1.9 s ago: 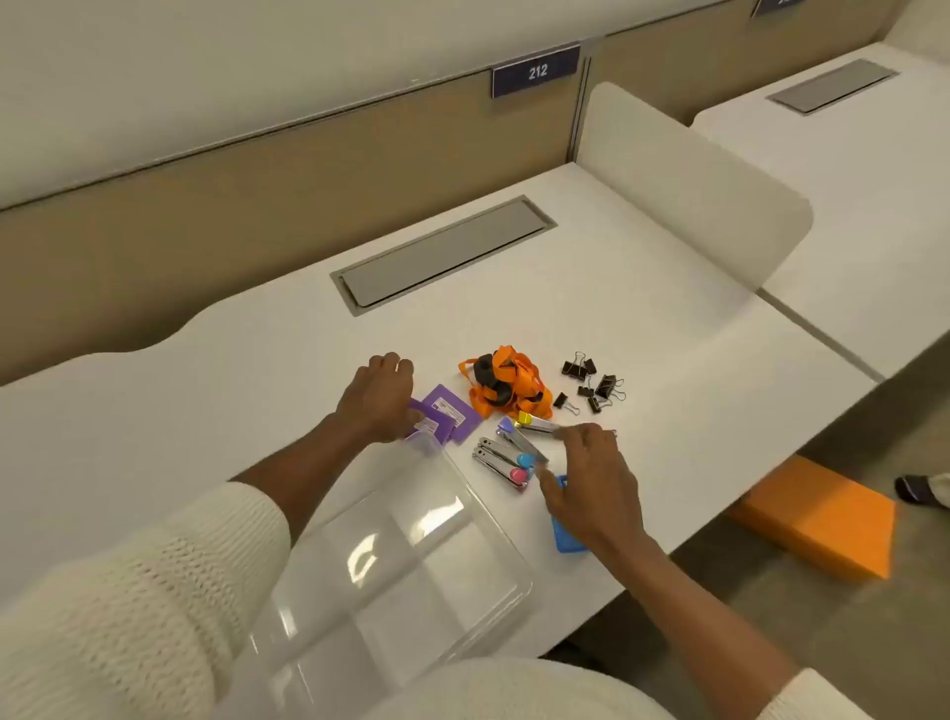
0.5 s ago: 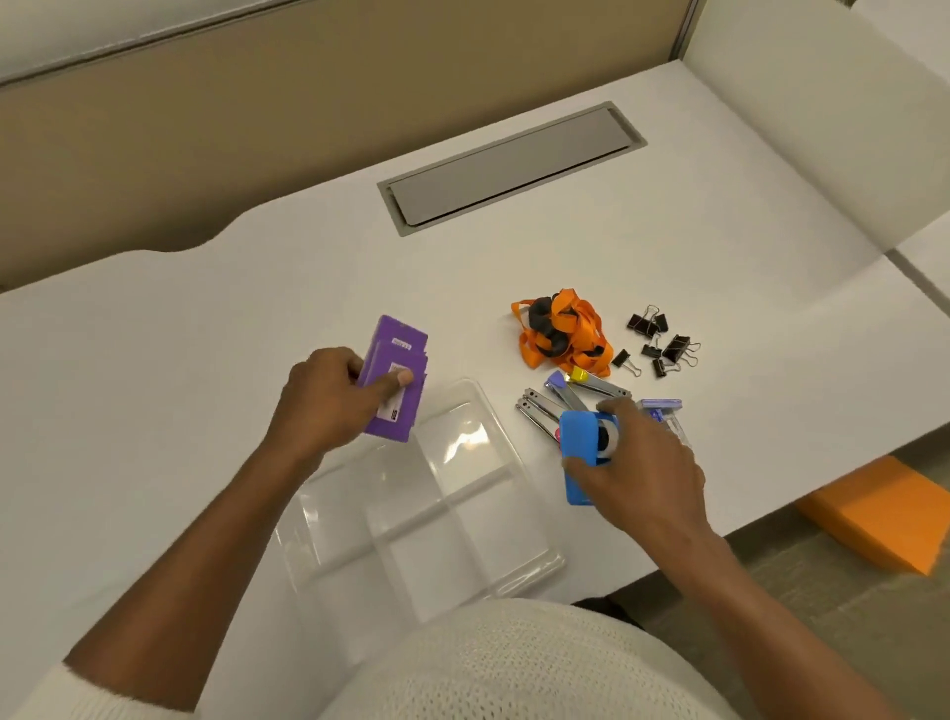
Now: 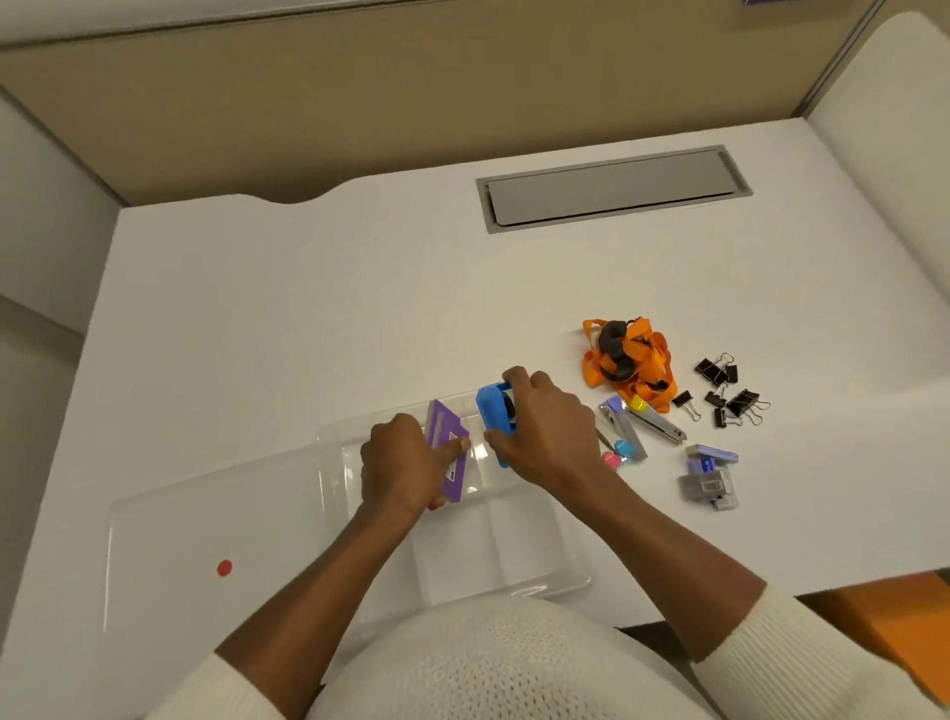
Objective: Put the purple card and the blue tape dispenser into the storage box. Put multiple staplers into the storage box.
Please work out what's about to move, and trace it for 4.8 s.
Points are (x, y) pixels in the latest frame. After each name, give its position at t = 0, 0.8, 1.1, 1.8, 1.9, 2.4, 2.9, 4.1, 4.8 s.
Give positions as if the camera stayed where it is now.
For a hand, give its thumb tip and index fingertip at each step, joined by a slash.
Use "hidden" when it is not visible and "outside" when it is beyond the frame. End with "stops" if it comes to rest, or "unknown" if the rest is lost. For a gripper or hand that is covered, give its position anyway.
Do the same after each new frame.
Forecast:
purple card holders: (447, 448) (469, 468) (437, 450) stops
blue tape dispenser: (497, 420) (501, 441) (504, 441) stops
blue and pink tipped metal clippers: (610, 447) (610, 447) (610, 447) (615, 452) (614, 454) (610, 441) (526, 437) (454, 559) (449, 548)
purple and yellow tipped metal clippers: (638, 422) (638, 422) (638, 422) (641, 418) (638, 416) (636, 414) (622, 412) (483, 526) (442, 547)
left hand: (465, 441)/(422, 450) (467, 436)/(431, 427) (584, 436)/(553, 411) (585, 457)/(609, 421) (587, 454)/(611, 426) (588, 438)/(597, 418) (546, 467)/(521, 456) (426, 555)/(405, 547) (428, 561)/(412, 577)
right hand: (486, 429)/(510, 376) (504, 431)/(520, 400) (648, 430)/(673, 404) (634, 440)/(658, 402) (630, 439)/(652, 401) (636, 430)/(652, 405) (614, 437)/(636, 416) (462, 551)/(492, 515) (435, 553)/(463, 522)

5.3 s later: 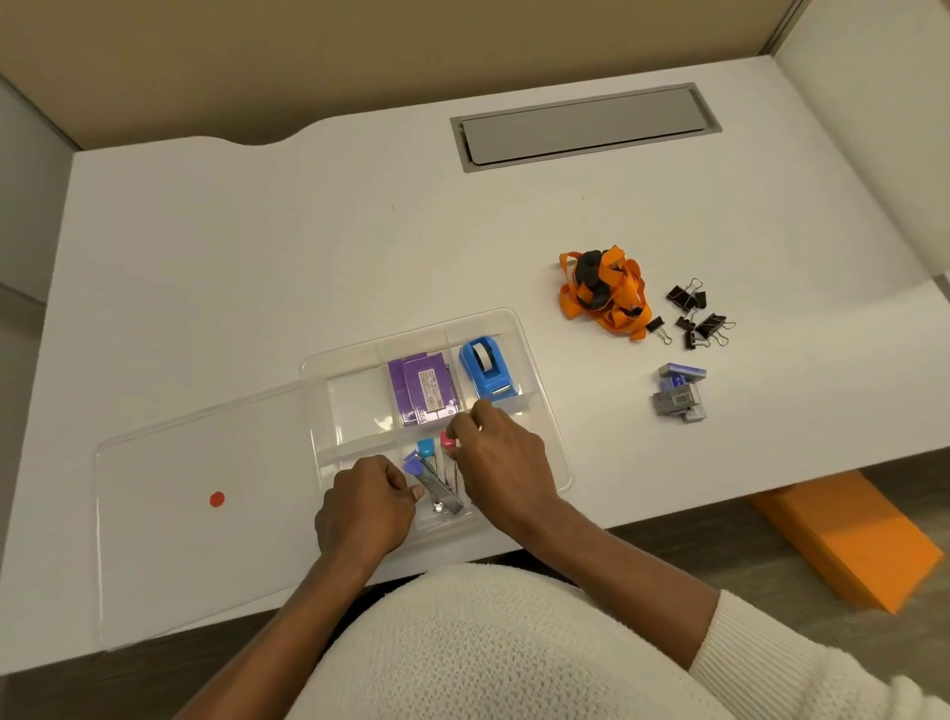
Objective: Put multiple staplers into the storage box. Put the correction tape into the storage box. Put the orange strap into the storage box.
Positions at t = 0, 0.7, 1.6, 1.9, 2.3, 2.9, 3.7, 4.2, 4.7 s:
purple and yellow tipped metal clippers: (435, 482) (437, 478) hidden hidden hidden hidden (457, 482) stops
small purple and clear case: (683, 371) (683, 371) (678, 373) (676, 378) (648, 368) (493, 435) (497, 459) stops
bunch of small purple and clear cases: (678, 398) (678, 398) (682, 393) (682, 398) (679, 401) (537, 437) (526, 458) stops
left hand: (420, 481)/(404, 490) (418, 461)/(394, 472) (660, 380)/(680, 344) (674, 379)/(676, 360) (656, 369)/(644, 360) (503, 436)/(491, 445) (560, 355)/(531, 346) (580, 324)/(588, 242) (577, 294)/(575, 276)
right hand: (457, 470)/(460, 431) (456, 468)/(449, 452) (657, 384)/(707, 392) (659, 398)/(708, 397) (657, 398)/(695, 392) (517, 460)/(529, 411) (601, 366)/(617, 310) (615, 333)/(608, 243) (595, 298)/(602, 276)

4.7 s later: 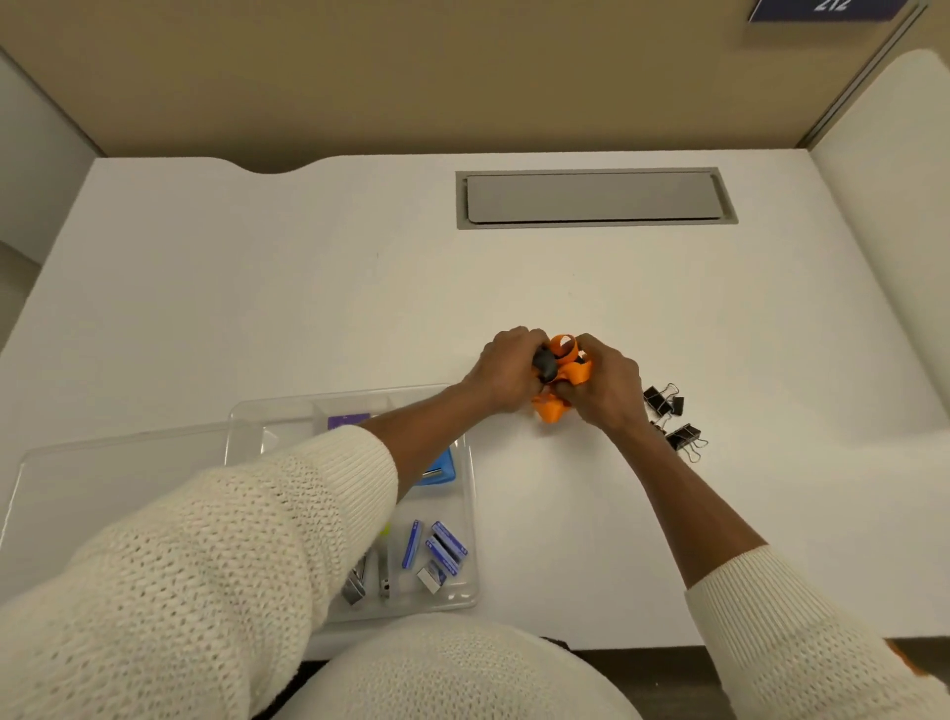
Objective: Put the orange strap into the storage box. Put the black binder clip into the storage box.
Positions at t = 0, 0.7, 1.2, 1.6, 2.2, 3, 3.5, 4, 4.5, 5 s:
orange and black strap: (560, 371) (338, 377) (257, 446) (254, 468) (283, 458) (291, 447) (278, 450) (279, 441) stops
left hand: (535, 382)/(539, 362) (311, 394)/(305, 360) (240, 471)/(236, 447) (242, 513)/(240, 462) (268, 468)/(260, 458) (262, 483)/(263, 430) (254, 516)/(290, 456) (390, 455)/(352, 436) (596, 451)/(583, 418) (624, 450)/(689, 375)
right hand: (555, 389)/(567, 367) (303, 395)/(333, 365) (224, 481)/(242, 436) (255, 472)/(251, 435) (265, 471)/(252, 432) (295, 487)/(280, 471) (331, 498)/(320, 477) (521, 470)/(520, 462) (656, 451)/(725, 426) (642, 427)/(681, 399)

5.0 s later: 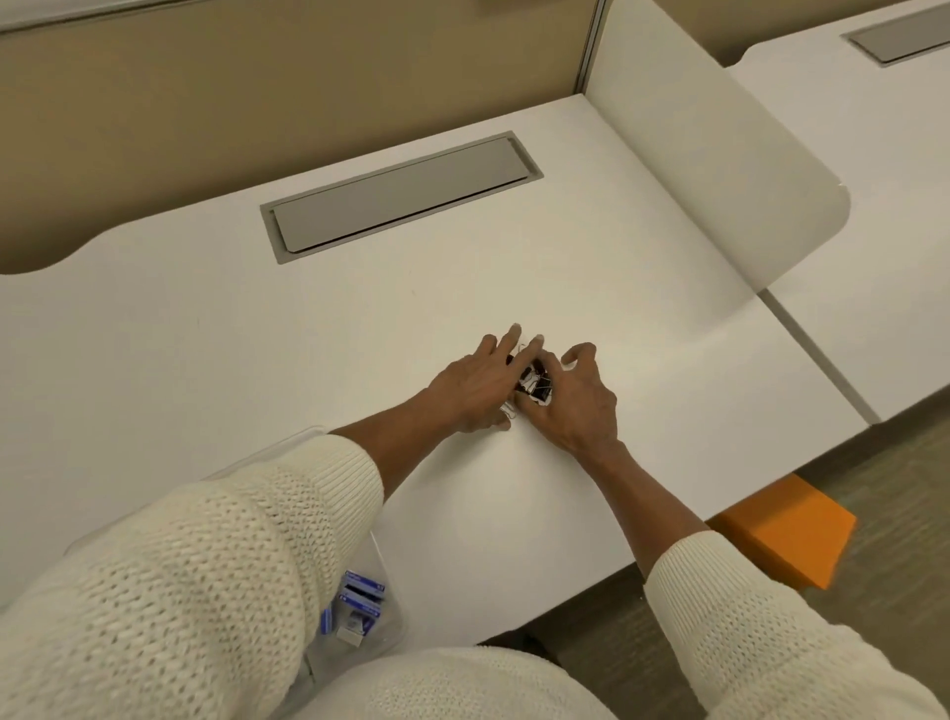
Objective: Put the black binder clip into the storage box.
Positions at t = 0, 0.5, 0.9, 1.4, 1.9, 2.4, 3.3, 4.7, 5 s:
bunch of black binder clips: (525, 371) (511, 382) (500, 391) (486, 402) (437, 434) (239, 557) (170, 693) (193, 706) (193, 706)
bunch of black binder clips: (540, 387) (541, 405) (548, 407) (581, 396) (543, 430) (432, 473) (178, 669) (148, 671) (179, 674)
left hand: (505, 422)/(534, 332) (504, 394)/(501, 382) (491, 418)/(498, 398) (461, 417)/(478, 404) (431, 462)/(436, 443) (225, 597)/(208, 572) outside/(96, 711) outside outside
right hand: (512, 394)/(538, 355) (536, 391)/(552, 393) (547, 391)/(560, 405) (555, 393)/(579, 406) (519, 431)/(540, 427) (380, 464)/(408, 472) (122, 668)/(130, 675) outside outside

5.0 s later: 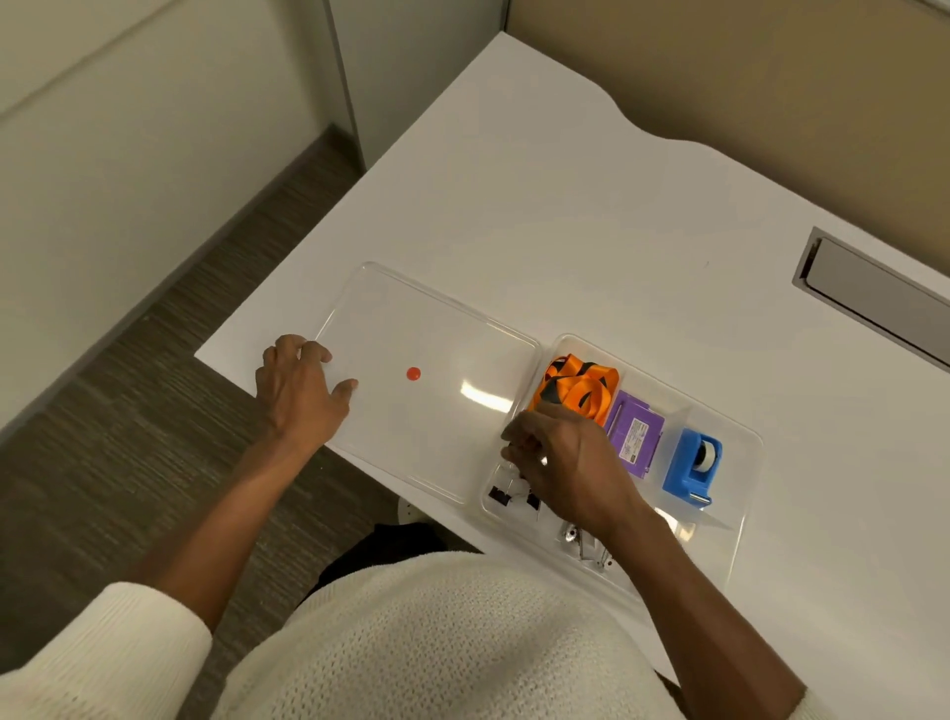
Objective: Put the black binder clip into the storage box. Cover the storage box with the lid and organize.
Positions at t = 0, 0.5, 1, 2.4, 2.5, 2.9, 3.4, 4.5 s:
clear plastic lid with red dot: (414, 374) (415, 372) (414, 366) (626, 468) (626, 468) (631, 462) (629, 470) (622, 470)
left hand: (354, 388)/(324, 365) (348, 348)/(305, 335) (324, 328)/(319, 327) (539, 450)/(520, 408) (539, 449)/(522, 406) (543, 443)/(509, 387) (579, 547)/(547, 413) (585, 510)/(562, 386)
right hand: (509, 450)/(507, 434) (439, 454)/(444, 401) (425, 432)/(437, 405) (674, 546)/(757, 512) (670, 545)/(752, 510) (676, 541)/(755, 504) (664, 546)/(747, 510) (653, 529)/(729, 493)

